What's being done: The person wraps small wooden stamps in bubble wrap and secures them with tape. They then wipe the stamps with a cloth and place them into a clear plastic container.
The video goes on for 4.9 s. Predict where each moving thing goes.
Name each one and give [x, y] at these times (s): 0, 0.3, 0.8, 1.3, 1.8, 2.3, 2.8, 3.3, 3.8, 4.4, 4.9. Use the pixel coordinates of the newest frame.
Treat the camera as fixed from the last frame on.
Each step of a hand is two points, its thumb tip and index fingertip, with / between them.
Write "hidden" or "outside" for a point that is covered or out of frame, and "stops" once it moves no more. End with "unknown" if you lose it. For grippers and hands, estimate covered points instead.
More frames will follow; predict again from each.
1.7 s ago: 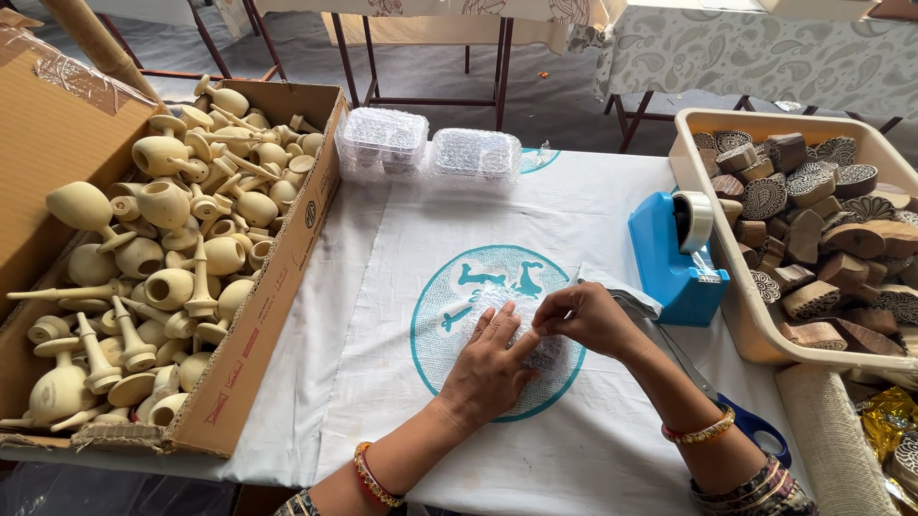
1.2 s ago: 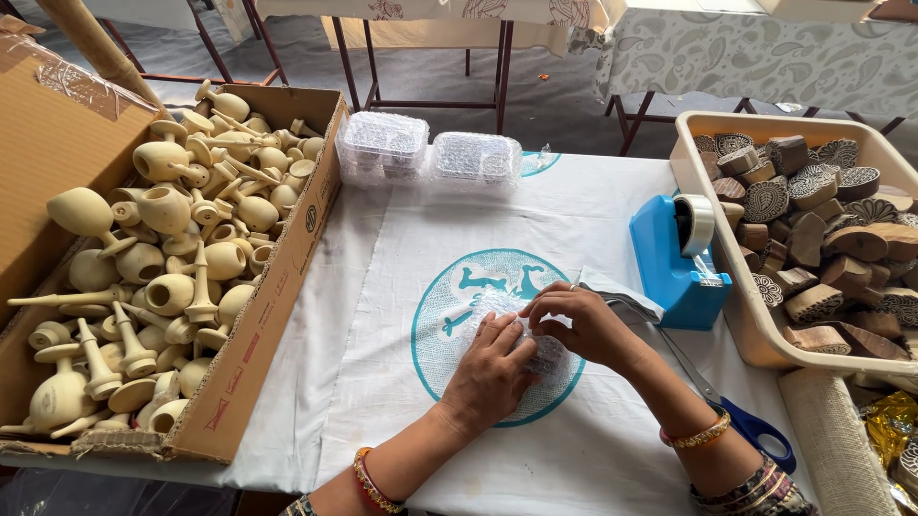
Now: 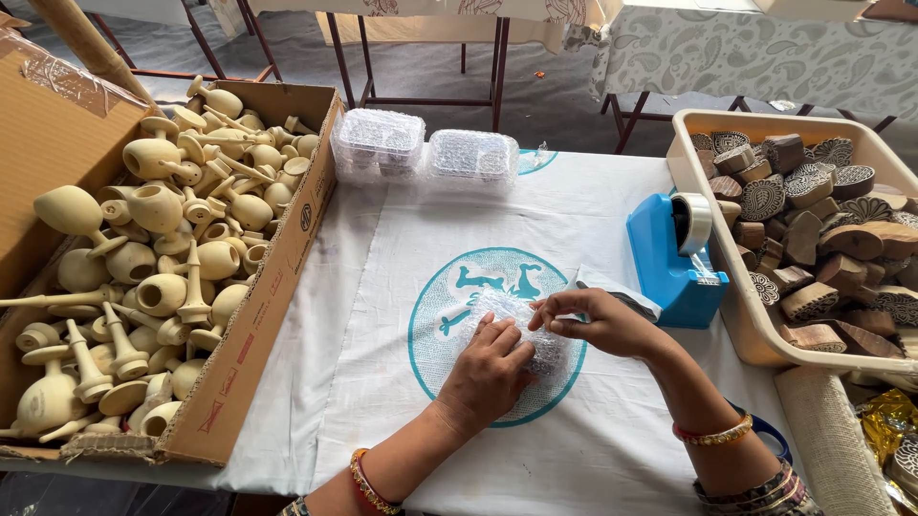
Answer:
left hand: [533, 376]/[532, 346] [533, 378]/[534, 344] [538, 377]/[530, 335] [535, 376]/[533, 337] [533, 377]/[534, 341] [534, 377]/[533, 343] [461, 324]/[490, 300] [468, 368]/[518, 312] [497, 360]/[523, 298] [515, 277]/[501, 312] [508, 296]/[503, 286]
right hand: [544, 327]/[543, 330] [534, 329]/[534, 322] [529, 328]/[531, 324] [521, 320]/[529, 304] [537, 302]/[529, 297] [546, 346]/[523, 310] [550, 401]/[519, 316] [552, 407]/[516, 317] [556, 373]/[528, 309] [569, 287]/[549, 295] [556, 305]/[559, 292]

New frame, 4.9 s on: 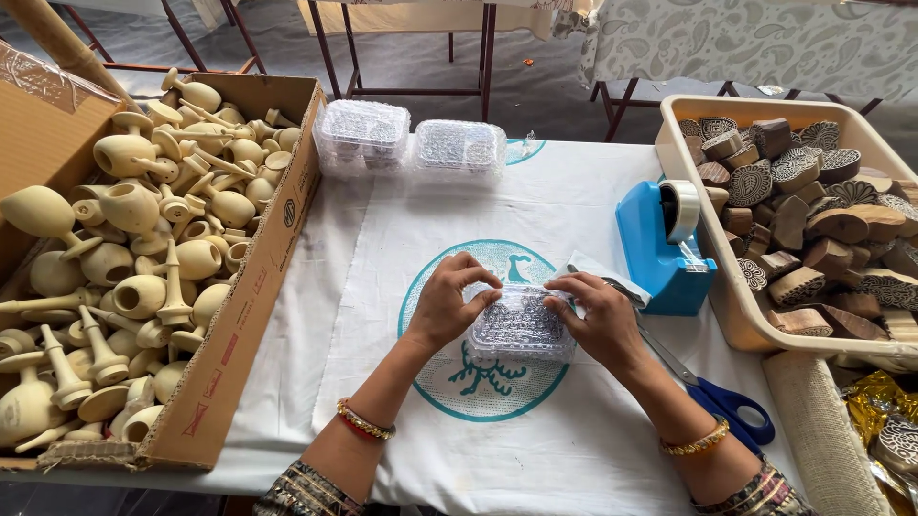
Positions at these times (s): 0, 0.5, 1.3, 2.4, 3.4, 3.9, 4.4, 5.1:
bubble-wrapped clear plastic container: [522, 322] [521, 319] [505, 250] [471, 137] [455, 134] [465, 128] stops
left hand: [498, 291]/[493, 282] [499, 329]/[471, 284] [470, 249]/[446, 232] [449, 120]/[452, 100] [398, 154]/[389, 111] [388, 135]/[390, 124] [382, 117]/[389, 116] [387, 119]/[384, 123]
right hand: [547, 300]/[550, 286] [549, 368]/[544, 266] [529, 290]/[549, 218] [487, 143]/[508, 113] [464, 152]/[484, 107] [457, 189]/[452, 137] [410, 199]/[386, 148] [413, 199]/[384, 150]

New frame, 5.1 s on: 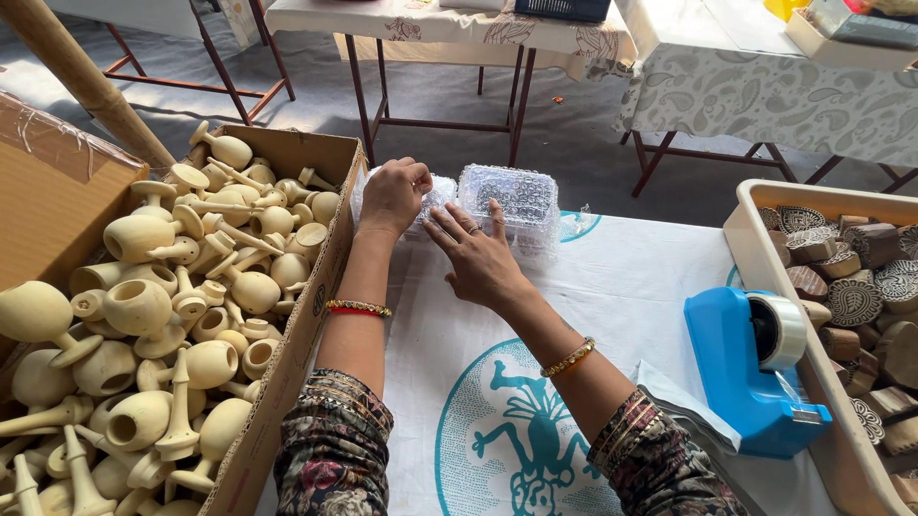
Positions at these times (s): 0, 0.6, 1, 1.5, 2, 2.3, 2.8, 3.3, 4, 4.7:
left hand: [428, 182]/[425, 187] [433, 197]/[433, 196] [428, 210]/[442, 202] [424, 212]/[421, 211] [584, 438]/[582, 407] [590, 493]/[587, 423] [586, 484]/[585, 418] [588, 483]/[588, 420] [590, 487]/[590, 422] [599, 493]/[601, 427]
right hand: [454, 277]/[424, 222] [442, 259]/[445, 192] [464, 239]/[447, 204] [536, 221]/[529, 194] [817, 385]/[809, 387] outside outside outside [685, 285]/[668, 276] [659, 230]/[676, 169]

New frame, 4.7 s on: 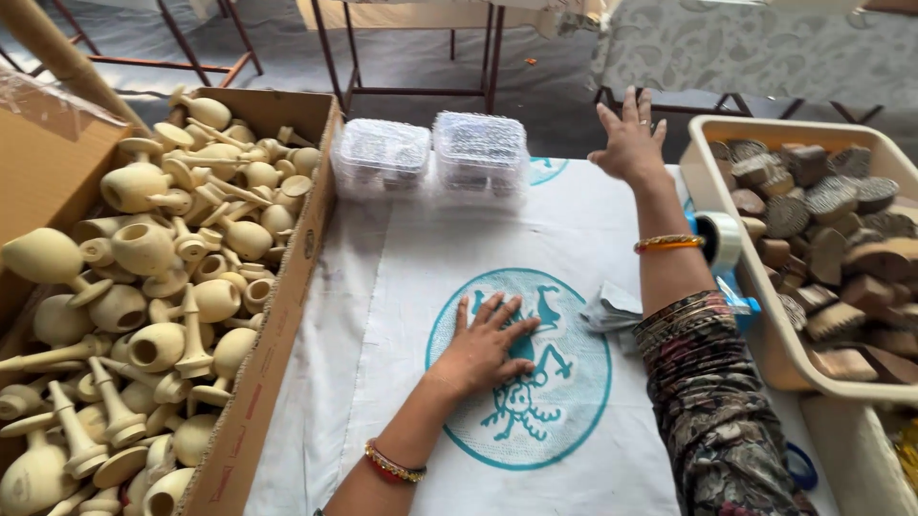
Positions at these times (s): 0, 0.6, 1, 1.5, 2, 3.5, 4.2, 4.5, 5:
dark carved wooden stamp: hidden hidden hidden hidden hidden [587, 315] [579, 330] [598, 344] [595, 343]
light brown paisley wooden stamp: hidden hidden hidden hidden hidden [532, 361] [524, 327] [481, 337] [498, 346]
left hand: [537, 372]/[539, 324] [537, 369]/[539, 325] [535, 368]/[537, 325] [537, 371]/[539, 327] [536, 371]/[538, 326] [535, 358]/[547, 332] [531, 337]/[527, 304] [506, 349]/[493, 332] [521, 354]/[524, 322]
right hand: [591, 161]/[603, 105] outside [852, 345]/[851, 322] [820, 359]/[817, 351] [824, 370]/[807, 309] [553, 315]/[561, 292] [542, 338]/[544, 320] [574, 352]/[563, 327] [582, 348]/[567, 317]

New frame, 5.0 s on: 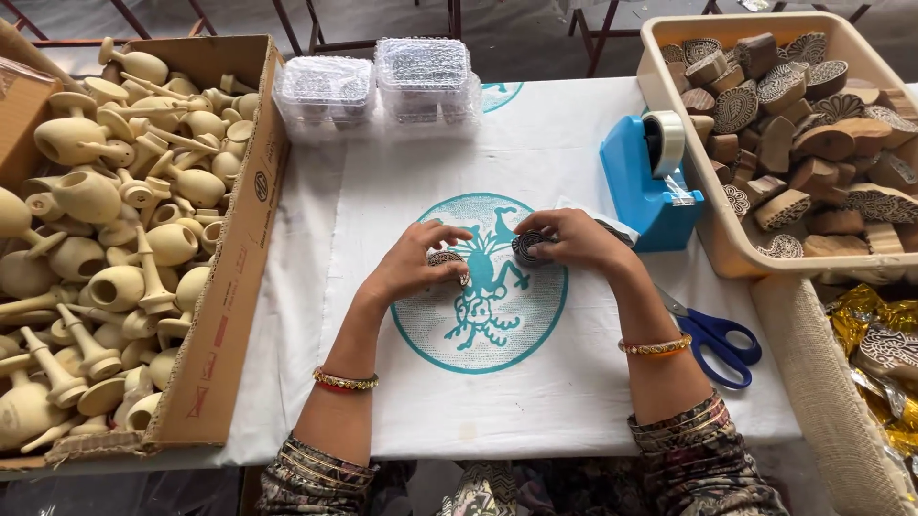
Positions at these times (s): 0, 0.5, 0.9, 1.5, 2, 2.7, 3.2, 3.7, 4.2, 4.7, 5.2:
grey wiping cloth: [610, 225] [610, 225] [610, 225] [571, 231] [521, 248] [521, 233] [501, 231] [523, 227] [514, 228] [474, 266] [557, 214]
dark carved wooden stamp: [531, 247] [528, 266] [529, 272] [531, 269] [522, 273] [512, 264] [478, 249] [494, 247] [485, 251] [473, 217] [530, 256]
light brown paisley wooden stamp: [446, 264] [459, 279] [468, 281] [471, 285] hidden hidden hidden hidden hidden hidden hidden
left hand: [468, 269]/[470, 239] [463, 261]/[461, 255] [482, 274]/[478, 267] [484, 243]/[481, 243] [551, 296]/[504, 202] [518, 282]/[508, 207] [503, 247]/[480, 195] [517, 270]/[505, 227] [502, 246]/[481, 234] [451, 218]/[461, 183] [529, 263]/[502, 261]
right hand: [527, 258]/[512, 232] [521, 250]/[523, 239] [516, 255]/[514, 247] [592, 245]/[582, 206] [522, 262]/[511, 241] [532, 248]/[530, 235] [507, 245]/[509, 232] [518, 233]/[517, 227] [511, 242]/[513, 227] [483, 275]/[484, 257] [562, 222]/[562, 205]

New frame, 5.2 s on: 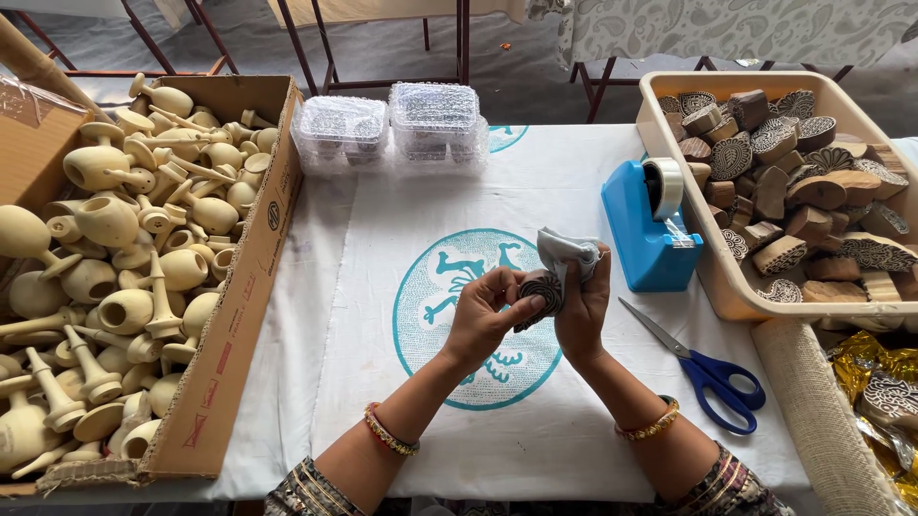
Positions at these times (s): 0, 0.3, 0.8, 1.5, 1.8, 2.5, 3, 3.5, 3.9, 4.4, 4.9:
grey wiping cloth: [567, 255] [511, 285] [540, 261] [494, 299] [522, 280] [533, 266] [554, 252] [553, 254] [488, 296] [511, 270] [509, 277]
dark carved wooden stamp: [538, 294] [486, 250] [516, 282] [484, 248] [506, 297] [463, 247] [446, 268] [429, 290] stops
light brown paisley wooden stamp: hidden [475, 311] [475, 311] [475, 311] [475, 311] [475, 311] [475, 311] [509, 293] [490, 267] [474, 276] [482, 268]
left hand: [537, 300]/[510, 298] [495, 266]/[468, 220] [519, 289]/[506, 262] [471, 253]/[477, 224] [500, 271]/[522, 266] [462, 244]/[463, 228] [479, 276]/[461, 260] [524, 303]/[513, 277] [491, 265]/[504, 252] [471, 261]/[487, 245] [480, 269]/[494, 255]
right hand: [570, 262]/[570, 245] [509, 294]/[513, 283] [547, 263]/[540, 253] [503, 302]/[508, 290] [525, 287]/[529, 279] [522, 273]/[527, 269] [548, 251]/[552, 251] [546, 259]/[553, 251] [508, 297]/[497, 284] [508, 288]/[511, 272] [516, 286]/[504, 259]

